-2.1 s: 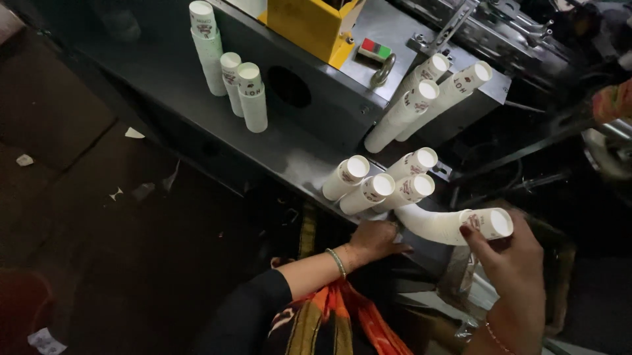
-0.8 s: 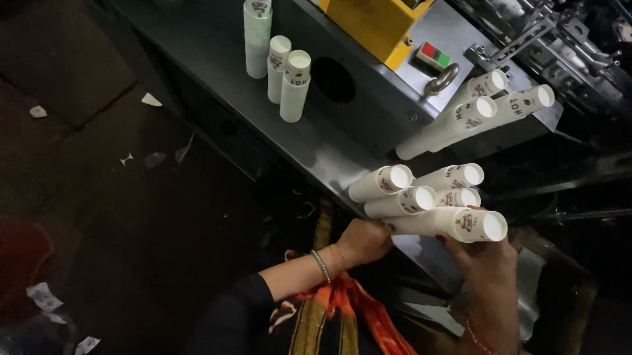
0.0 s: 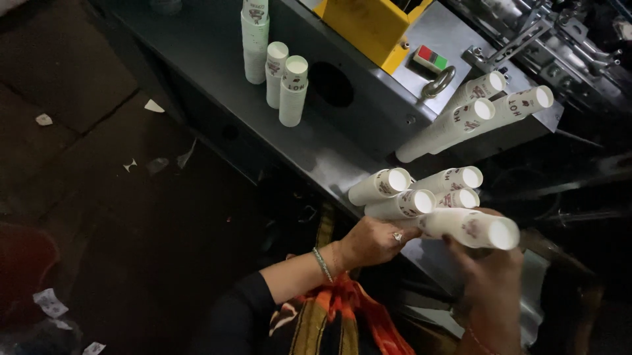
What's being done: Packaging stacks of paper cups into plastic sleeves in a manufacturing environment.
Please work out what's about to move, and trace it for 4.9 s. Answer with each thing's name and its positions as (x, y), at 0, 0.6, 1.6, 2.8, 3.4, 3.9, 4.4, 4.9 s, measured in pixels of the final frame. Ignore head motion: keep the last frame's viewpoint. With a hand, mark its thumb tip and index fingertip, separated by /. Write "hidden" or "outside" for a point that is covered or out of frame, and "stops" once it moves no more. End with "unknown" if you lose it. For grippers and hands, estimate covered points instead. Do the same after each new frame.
white paper cup stack: (459, 228) (453, 225) (453, 198) stops
white paper cup stack: (445, 131) (445, 131) (467, 116) (461, 229) (464, 232) (420, 223) (414, 220) (421, 220)
white paper cup stack: hidden hidden hidden hidden hidden (503, 272) (509, 254) (571, 289)
left hand: (406, 237)/(421, 233) (406, 232)/(425, 225) (397, 240)/(392, 240) (387, 238)/(384, 238) (407, 240)/(425, 234) (389, 244)/(399, 237) (400, 235)/(421, 228) (406, 236)/(414, 233)
right hand: (446, 243)/(467, 217) (445, 237)/(476, 210) (467, 123)/(492, 95) (448, 241)/(464, 221) (446, 241)/(466, 219) (450, 259)/(466, 236) (458, 242)/(500, 218) (456, 241)/(502, 222)

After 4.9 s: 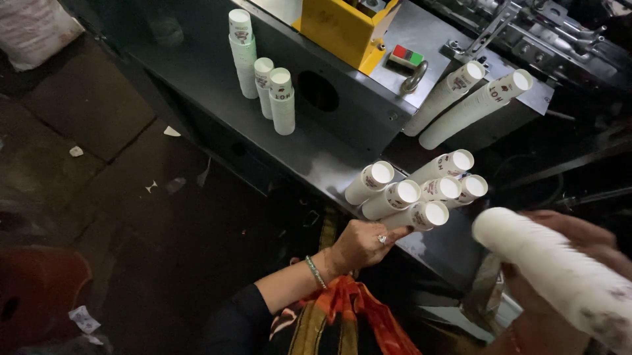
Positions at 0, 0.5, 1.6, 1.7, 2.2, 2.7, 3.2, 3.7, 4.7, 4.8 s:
white paper cup stack: (558, 271) (499, 252) (444, 242) (445, 239) (434, 235) stops
white paper cup stack: (475, 109) (475, 109) (475, 109) (475, 109) (475, 109) (475, 109) (485, 122) (550, 252) (524, 259) (525, 259)
left hand: (400, 234)/(407, 230) (400, 231)/(412, 223) (391, 259)/(389, 259) (398, 260)/(399, 259) (384, 252)/(385, 252) (370, 247)/(375, 244) (363, 246)/(366, 245) (386, 248)/(382, 248) (416, 256)/(437, 247) (419, 257)/(438, 247)
right hand: (444, 233)/(484, 210) (461, 237)/(482, 208) (426, 255)/(436, 235) (429, 254)/(437, 235) (427, 247)/(433, 233) (470, 125)/(476, 117) (452, 150)/(466, 132) (482, 244)/(496, 219) (458, 257)/(465, 233) (457, 256)/(464, 231)

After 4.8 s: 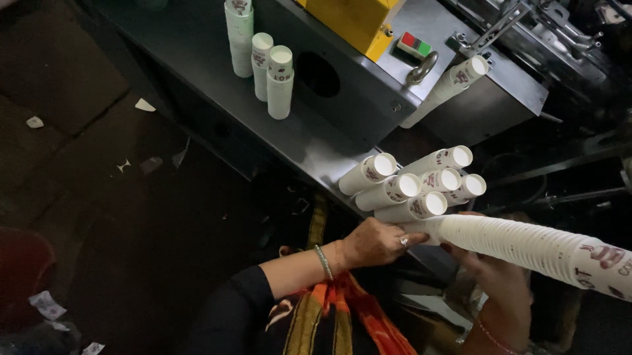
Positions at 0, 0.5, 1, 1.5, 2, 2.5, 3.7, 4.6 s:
white paper cup stack: (411, 208) (411, 208) (428, 191) (439, 187) stops
white paper cup stack: (426, 221) (426, 221) (450, 212) (477, 215) stops
white paper cup stack: (523, 247) (557, 283) (464, 248) (433, 224) (419, 211) (418, 211) (412, 208) (446, 217)
small bunch of paper cups: hidden hidden hidden hidden hidden hidden (478, 261) (411, 229)
left hand: (411, 243)/(432, 233) (406, 236)/(390, 230) (415, 224)/(403, 224) (377, 233)/(379, 231) (386, 226)/(402, 217) (389, 227)/(405, 216) (393, 223)/(391, 215) (281, 126)/(271, 129)
right hand: (450, 243)/(458, 219) (454, 254)/(464, 237) (432, 256)/(444, 241) (436, 237)/(456, 212) (425, 226)/(447, 207) (420, 222)/(447, 206) (465, 271)/(482, 256) (400, 240)/(416, 218)

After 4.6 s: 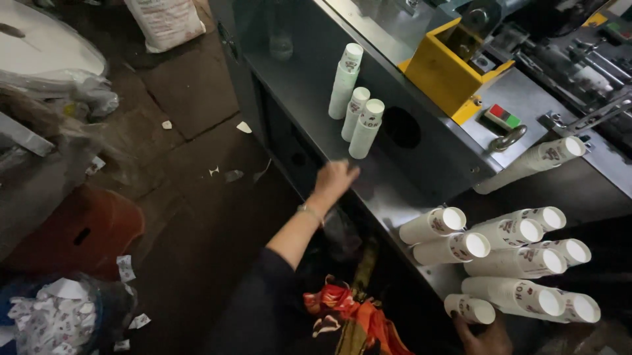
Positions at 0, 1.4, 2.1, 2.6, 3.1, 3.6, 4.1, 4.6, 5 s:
short white paper cup stack: (366, 129) (498, 309) (484, 291) (486, 296) (494, 288) (471, 276) (471, 276) (471, 276) (490, 268)
short white paper cup stack: (354, 113) (354, 113) (354, 113) (354, 113) (354, 113) (354, 113) (355, 113) (354, 108) (367, 115)
small bunch of paper cups: (470, 309) (545, 323) (518, 301) (518, 305) (522, 288) (439, 302) (363, 82) (361, 87) (376, 99)
left hand: (362, 171)/(351, 171) (441, 315)/(437, 291) (432, 291)/(428, 289) (447, 301)/(464, 293) (461, 293)/(473, 286) (426, 321)/(438, 288) (369, 103)/(354, 85) (367, 106)/(353, 95) (363, 135)/(354, 119)
right hand: (455, 317)/(478, 298) (510, 329)/(543, 309) (497, 312)/(530, 295) (499, 316)/(530, 297) (501, 301)/(534, 286) (437, 322)/(454, 296) (437, 310)/(436, 299) (451, 311)/(447, 302) (461, 296)/(462, 284)

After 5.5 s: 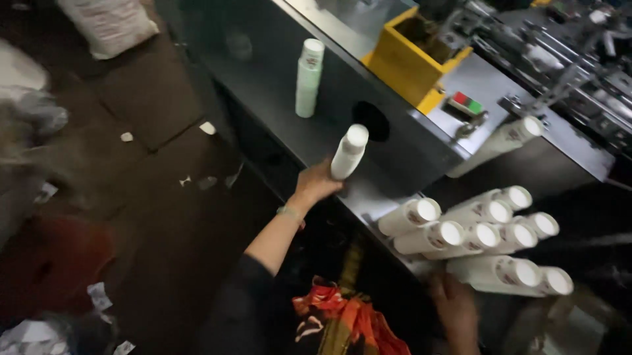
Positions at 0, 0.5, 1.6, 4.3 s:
short white paper cup stack: (349, 152) (446, 279) (457, 273) (459, 263)
small bunch of paper cups: (354, 139) (460, 282) (475, 274) hidden
left hand: (344, 184)/(334, 162) (419, 292)/(411, 278) (445, 278)/(438, 282) (450, 332)/(442, 324)
right hand: (439, 277)/(442, 277) (419, 286)/(437, 272) (466, 281)/(491, 265) (439, 328)/(452, 311)

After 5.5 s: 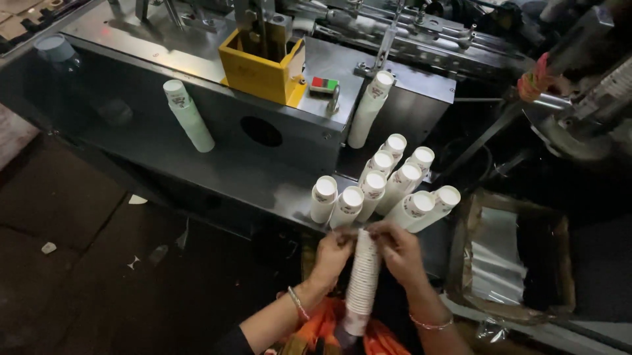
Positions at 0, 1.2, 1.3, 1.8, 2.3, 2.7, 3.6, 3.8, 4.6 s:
white paper cup stack: (434, 208) (434, 208) (434, 208) (434, 208) (434, 208) (436, 216) (427, 234) (427, 234) (422, 254)
clear plastic sleeve: hidden hidden hidden (511, 245) (421, 300) (411, 318) (406, 326) (400, 334) (413, 239)
left hand: (354, 243)/(357, 235) (394, 270)/(395, 271) (393, 274)/(393, 274) (392, 264)/(396, 265) (409, 260)/(408, 262) (394, 284)/(395, 280) (399, 280)/(403, 284) (410, 299)/(403, 296) (396, 250)/(399, 248)
right hand: (377, 239)/(373, 231) (540, 306)/(539, 310) (513, 258)/(512, 258) (515, 247)/(512, 242) (456, 280)/(439, 281) (443, 215)/(456, 199) (434, 278)/(424, 291) (416, 288)/(418, 288) (431, 254)/(427, 244)

